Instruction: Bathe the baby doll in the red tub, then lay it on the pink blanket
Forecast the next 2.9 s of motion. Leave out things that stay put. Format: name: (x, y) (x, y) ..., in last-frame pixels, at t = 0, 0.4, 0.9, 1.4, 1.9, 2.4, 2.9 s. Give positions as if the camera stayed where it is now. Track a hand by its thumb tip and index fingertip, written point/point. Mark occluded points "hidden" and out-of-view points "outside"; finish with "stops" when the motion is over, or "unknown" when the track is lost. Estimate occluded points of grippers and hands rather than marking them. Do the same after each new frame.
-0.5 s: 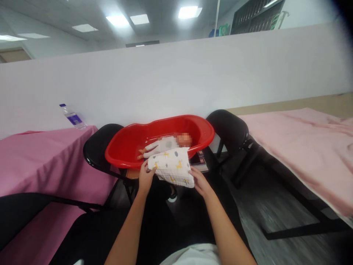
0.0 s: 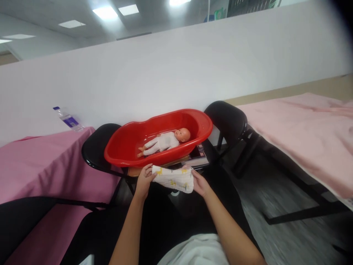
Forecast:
white washcloth with yellow print: (173, 179) (174, 182) (173, 182) (175, 178) (182, 183) stops
left hand: (157, 173)/(152, 165) (159, 174)/(154, 164) (155, 176)/(152, 173) (158, 173)/(159, 171) (179, 176)/(180, 175) (183, 183)/(183, 175) (175, 173)/(178, 177)
right hand: (191, 171)/(186, 169) (186, 182)/(182, 175) (189, 177)/(188, 175) (189, 171)/(185, 170) (184, 175)/(180, 173) (182, 179)/(180, 177) (184, 177)/(180, 176)

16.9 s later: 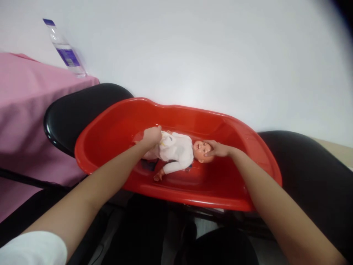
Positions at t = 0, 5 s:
white washcloth with yellow print: (158, 145) (182, 159)
left hand: (160, 133)/(160, 132) (189, 148)/(194, 138)
right hand: (205, 155)/(203, 141) (182, 146)/(181, 141)

